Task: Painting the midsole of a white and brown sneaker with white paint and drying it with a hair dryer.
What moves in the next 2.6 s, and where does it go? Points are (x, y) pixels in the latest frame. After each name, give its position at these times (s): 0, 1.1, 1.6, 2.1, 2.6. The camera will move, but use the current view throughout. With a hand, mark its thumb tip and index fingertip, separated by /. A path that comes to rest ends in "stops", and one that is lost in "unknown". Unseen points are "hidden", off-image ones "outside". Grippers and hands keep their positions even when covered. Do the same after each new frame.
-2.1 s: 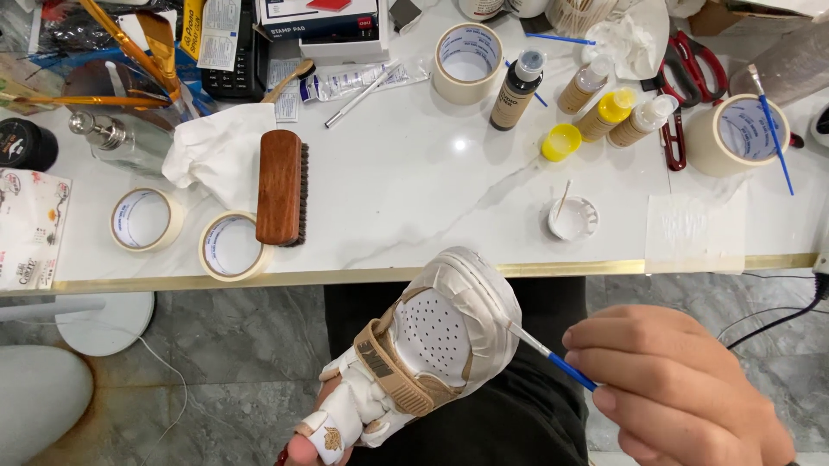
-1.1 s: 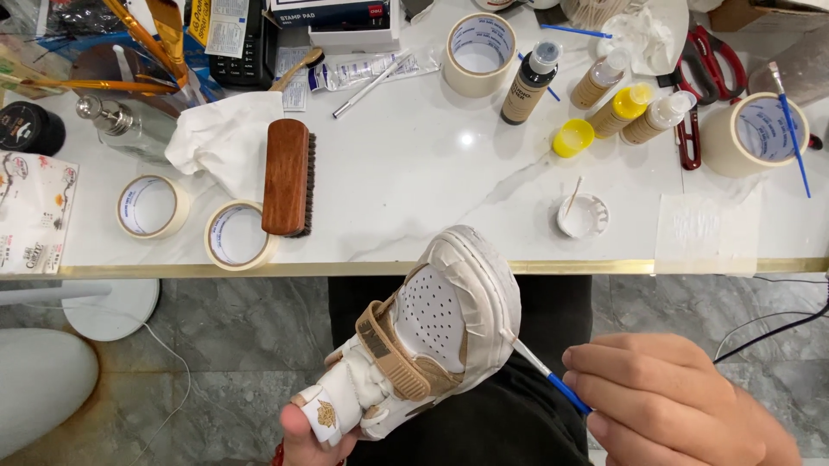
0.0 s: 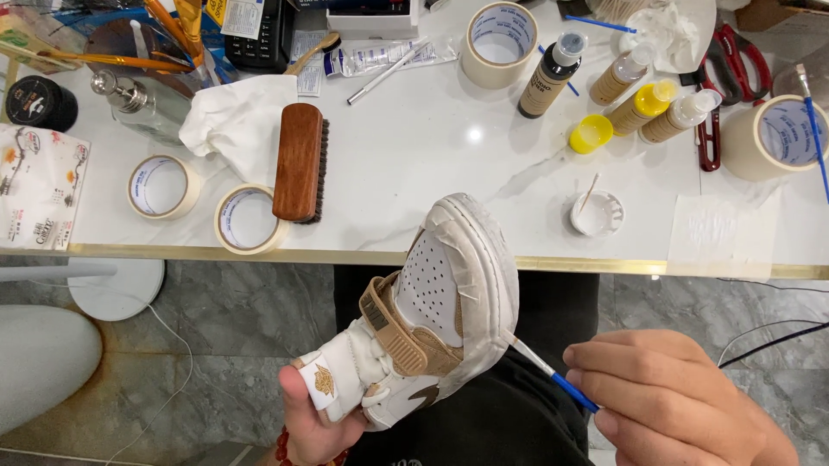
white and brown sneaker: (417, 321) (409, 318) (418, 323) (419, 331) (419, 340)
thin blue paintbrush: (583, 400) (559, 397) (641, 357) (648, 377) (691, 360)
left hand: (282, 374)/(370, 335) (271, 353)/(367, 320) (280, 366)/(364, 328) (281, 377)/(361, 333) (289, 384)/(362, 337)
right hand: (580, 396)/(601, 396) (573, 431)/(585, 408) (618, 360)/(612, 345) (610, 382)/(609, 354) (644, 355)/(632, 329)

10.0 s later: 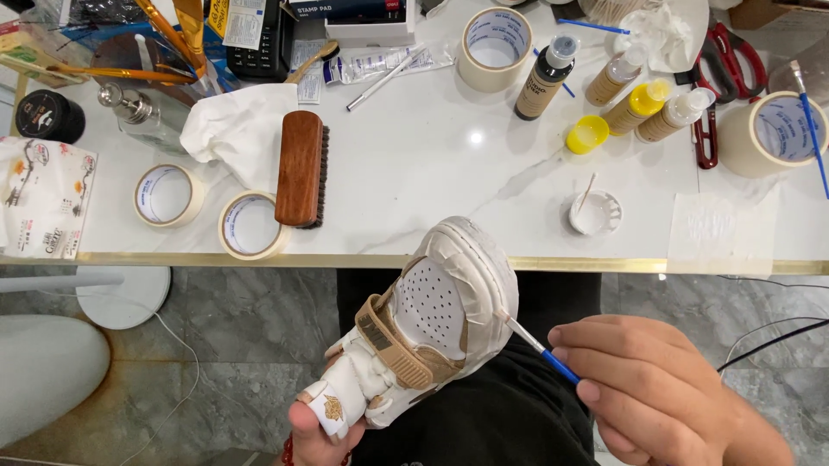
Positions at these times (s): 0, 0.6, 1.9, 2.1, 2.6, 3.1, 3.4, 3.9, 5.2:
white and brown sneaker: (420, 326) (412, 323) (402, 319) (403, 319) (402, 318) (399, 315) (402, 313) (392, 309) (393, 309)
thin blue paintbrush: (573, 378) (581, 391) (548, 390) (546, 381) (540, 390) (544, 398) (523, 404) (505, 404) (585, 389)
left hand: (293, 407)/(359, 349) (283, 393)/(359, 338) (269, 365)/(353, 324) (267, 367)/(351, 324) (267, 364)/(352, 320) (264, 364)/(351, 320) (264, 363)/(349, 318) (261, 358)/(342, 314) (264, 379)/(341, 321)
right hand: (592, 403)/(591, 371) (587, 417)/(586, 396) (575, 435)/(569, 393) (567, 425)/(567, 385) (569, 438)/(564, 394) (559, 421)/(560, 395) (542, 433)/(550, 405) (518, 430)/(525, 402) (596, 418)/(580, 384)

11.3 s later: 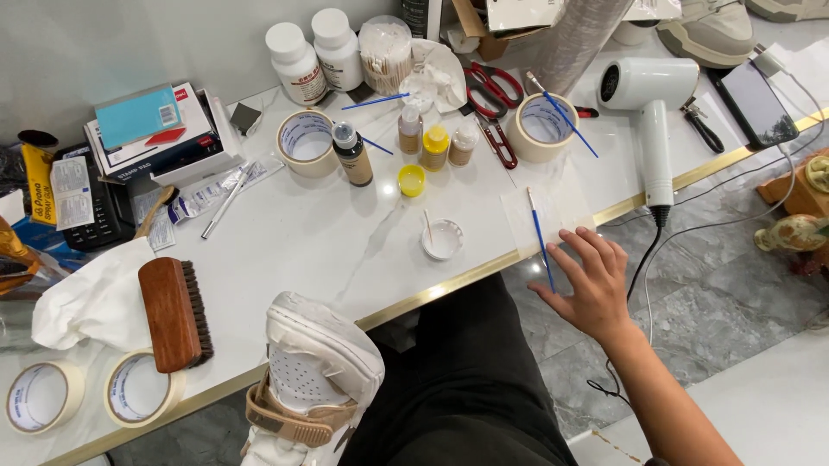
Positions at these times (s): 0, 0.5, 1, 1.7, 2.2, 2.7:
white and brown sneaker: hidden (334, 372) (324, 368) (283, 426) (291, 419) (296, 414)
white hair dryer with gold trim: (650, 98) (612, 182) (570, 276) (400, 356) (409, 374) (404, 367)

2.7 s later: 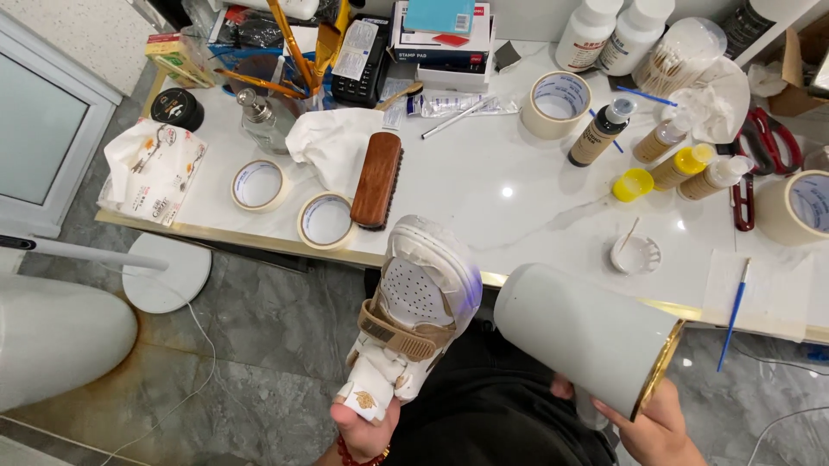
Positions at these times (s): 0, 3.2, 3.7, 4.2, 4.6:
white and brown sneaker: (412, 317) hidden hidden hidden (439, 319)
white hair dryer with gold trim: (587, 339) (670, 353) (687, 335) (646, 348) (657, 354)
right hand: (599, 395)/(572, 368) (678, 402)/(731, 287) (697, 421)/(817, 291) (656, 422)/(768, 292) (765, 326)/(732, 299)

